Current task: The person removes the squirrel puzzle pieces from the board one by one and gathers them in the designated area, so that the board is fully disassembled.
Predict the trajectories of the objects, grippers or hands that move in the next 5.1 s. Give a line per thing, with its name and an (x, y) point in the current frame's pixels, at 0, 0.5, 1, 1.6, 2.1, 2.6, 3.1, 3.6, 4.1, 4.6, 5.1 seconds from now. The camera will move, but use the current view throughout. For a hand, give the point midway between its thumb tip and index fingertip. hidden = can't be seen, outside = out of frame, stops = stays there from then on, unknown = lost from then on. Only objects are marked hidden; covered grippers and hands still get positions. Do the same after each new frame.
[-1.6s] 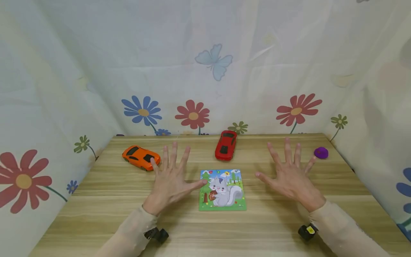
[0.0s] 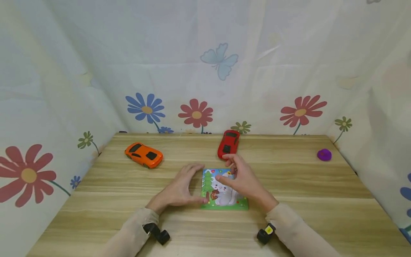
right hand: (215, 166) (212, 173) (210, 176) stops

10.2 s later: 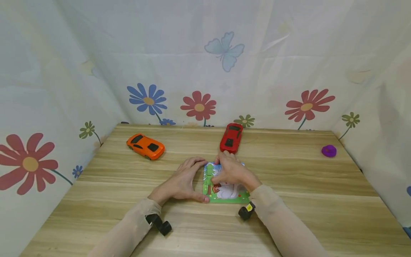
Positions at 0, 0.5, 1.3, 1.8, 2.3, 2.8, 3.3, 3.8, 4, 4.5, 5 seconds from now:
puzzle piece with treetop and blue sky: (213, 170) (213, 169) (214, 169) (214, 169) (215, 165) (223, 154) (246, 147) (281, 146) (293, 148) (310, 157) (305, 167)
right hand: (211, 171) (211, 171) (211, 169) (212, 167) (214, 164) (222, 153) (243, 146) (278, 145) (289, 146) (303, 156) (299, 165)

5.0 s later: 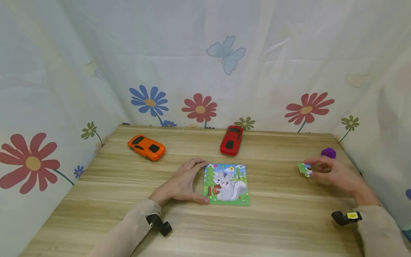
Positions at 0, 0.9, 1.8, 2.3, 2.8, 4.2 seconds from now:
right hand: (299, 167) (299, 171) (299, 171) (298, 166) (290, 146) (223, 154)

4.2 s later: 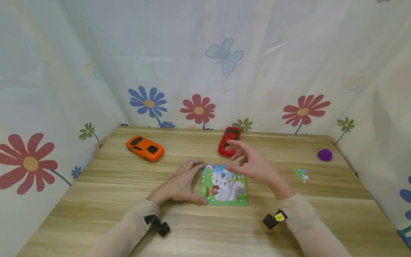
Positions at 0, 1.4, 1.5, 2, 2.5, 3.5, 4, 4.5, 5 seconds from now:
puzzle piece with greenery and squirrel face: (213, 183) (213, 183) (213, 183) (213, 183) (213, 183) (214, 182) (215, 180) (215, 176) (232, 159)
right hand: (222, 155) (209, 178) (209, 179) (207, 180) (207, 182) (207, 182) (208, 181) (212, 175) (225, 160)

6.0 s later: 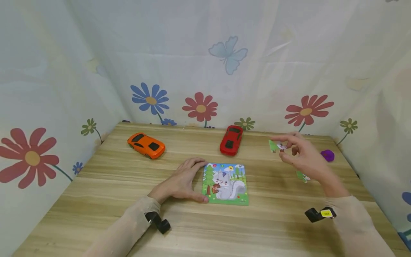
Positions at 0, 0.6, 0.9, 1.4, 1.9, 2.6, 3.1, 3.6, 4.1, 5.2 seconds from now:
puzzle piece with greenery and squirrel face: (277, 146) (301, 154) (307, 161) (307, 176) (310, 187) (311, 193) stops
right hand: (269, 147) (292, 154) (297, 161) (299, 175) (301, 187) (300, 192) (300, 192) (300, 192) (300, 192) (285, 165)

